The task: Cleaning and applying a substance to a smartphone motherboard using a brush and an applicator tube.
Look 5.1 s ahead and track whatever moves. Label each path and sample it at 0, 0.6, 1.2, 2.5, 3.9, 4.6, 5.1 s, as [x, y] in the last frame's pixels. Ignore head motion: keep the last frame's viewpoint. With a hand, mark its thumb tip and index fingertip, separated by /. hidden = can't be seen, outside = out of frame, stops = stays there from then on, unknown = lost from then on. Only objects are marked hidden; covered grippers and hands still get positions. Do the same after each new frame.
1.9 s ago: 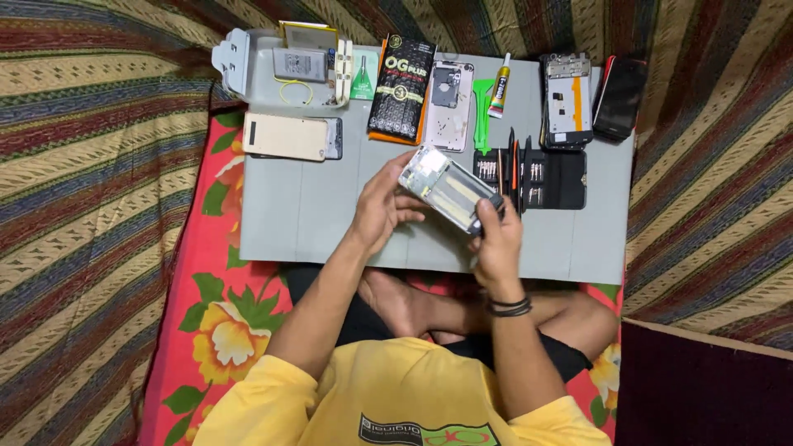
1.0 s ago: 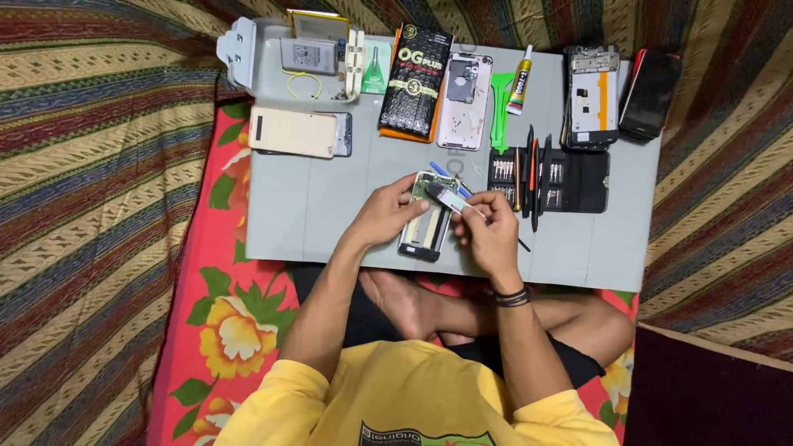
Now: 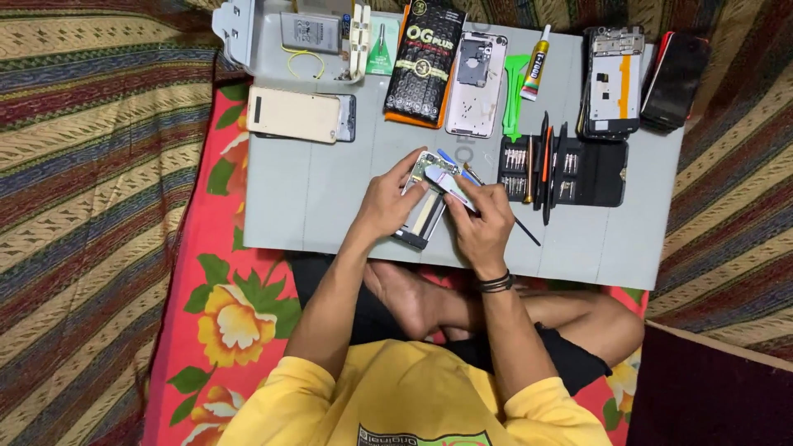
opened smartphone with green motherboard: [425, 202] [426, 202] [424, 202] [424, 203] [425, 203] [425, 203] [442, 217]
small white-handled cleaning brush: [451, 187] [450, 187] [448, 188] [449, 189] [450, 189] [452, 188] [493, 181]
left hand: [423, 188]/[423, 152] [423, 192]/[425, 153] [422, 192]/[424, 154] [424, 193]/[425, 154] [423, 194]/[425, 155] [422, 192]/[424, 153] [429, 192]/[438, 160]
right hand: [449, 195]/[458, 176] [451, 197]/[456, 176] [450, 198]/[454, 178] [450, 198]/[455, 178] [451, 198]/[456, 177] [453, 197]/[459, 177] [490, 190]/[495, 171]

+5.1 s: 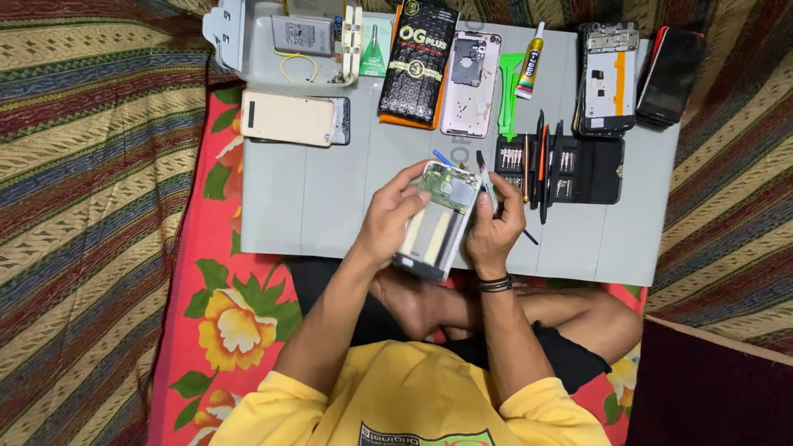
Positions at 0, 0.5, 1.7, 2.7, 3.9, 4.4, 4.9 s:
opened smartphone with green motherboard: [436, 221] [464, 309] [471, 315] [480, 306] [462, 225] [469, 225] [432, 202]
small white-handled cleaning brush: [487, 183] [481, 182] [475, 181] [477, 181] [561, 196] [560, 189] hidden
left hand: [423, 196]/[432, 163] [429, 253]/[457, 226] [438, 261]/[471, 229] [451, 268]/[480, 234] [425, 231]/[408, 201] [392, 204]/[419, 177] [364, 178]/[407, 163]
right hand: [484, 192]/[489, 173] [480, 190]/[484, 174] [474, 190]/[479, 174] [475, 190]/[481, 175] [564, 198]/[548, 201] [533, 197]/[544, 191] [529, 201]/[509, 199]

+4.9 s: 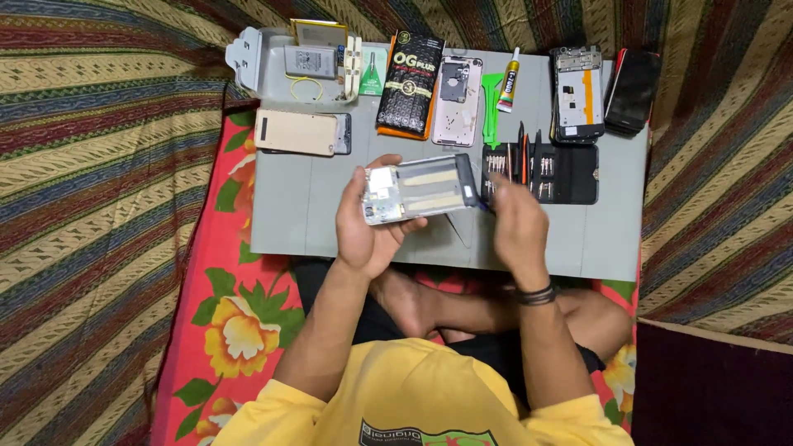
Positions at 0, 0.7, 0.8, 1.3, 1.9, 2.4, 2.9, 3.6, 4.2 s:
opened smartphone with green motherboard: [419, 188] [438, 193] [438, 192] [433, 189] [439, 190] [445, 193] [446, 196] [447, 202] [449, 202]
curved metal tweezers: [454, 228] [510, 203] [519, 198] [576, 173] [554, 220] [508, 245] [495, 243] [492, 238] [491, 246]
left hand: [357, 168]/[395, 155] [366, 170]/[412, 155] [367, 169]/[414, 153] [357, 170]/[409, 151] [369, 178]/[415, 154] [387, 183]/[420, 158] [394, 191]/[425, 163] [401, 187]/[431, 162] [397, 184]/[429, 162]
right hand: [506, 187]/[489, 188] [450, 218]/[457, 212] [452, 216]/[459, 208] [589, 206]/[604, 190] [588, 229]/[572, 207] [521, 253]/[507, 243] [501, 247]/[490, 238] [490, 240]/[478, 239] [489, 251]/[480, 247]

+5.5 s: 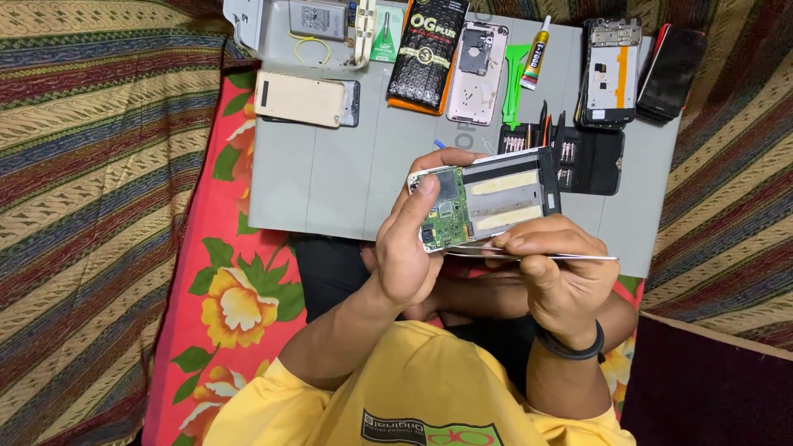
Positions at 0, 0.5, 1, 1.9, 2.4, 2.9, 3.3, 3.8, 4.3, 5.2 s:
right hand: [525, 259]/[510, 251] [523, 277]/[506, 266] [521, 280]/[506, 267] [529, 268]/[515, 256] [525, 263]/[514, 253] [531, 263]/[515, 254] [534, 263]/[518, 254] [530, 253]/[516, 246] stops

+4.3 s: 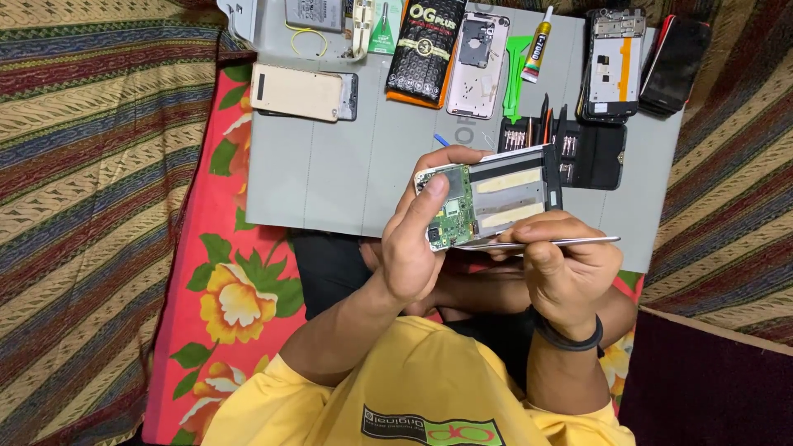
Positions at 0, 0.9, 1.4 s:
curved metal tweezers: [537, 244] [537, 246] [570, 249]
right hand: [531, 246]/[518, 241] [533, 248]/[518, 241] [587, 243]/[559, 240]

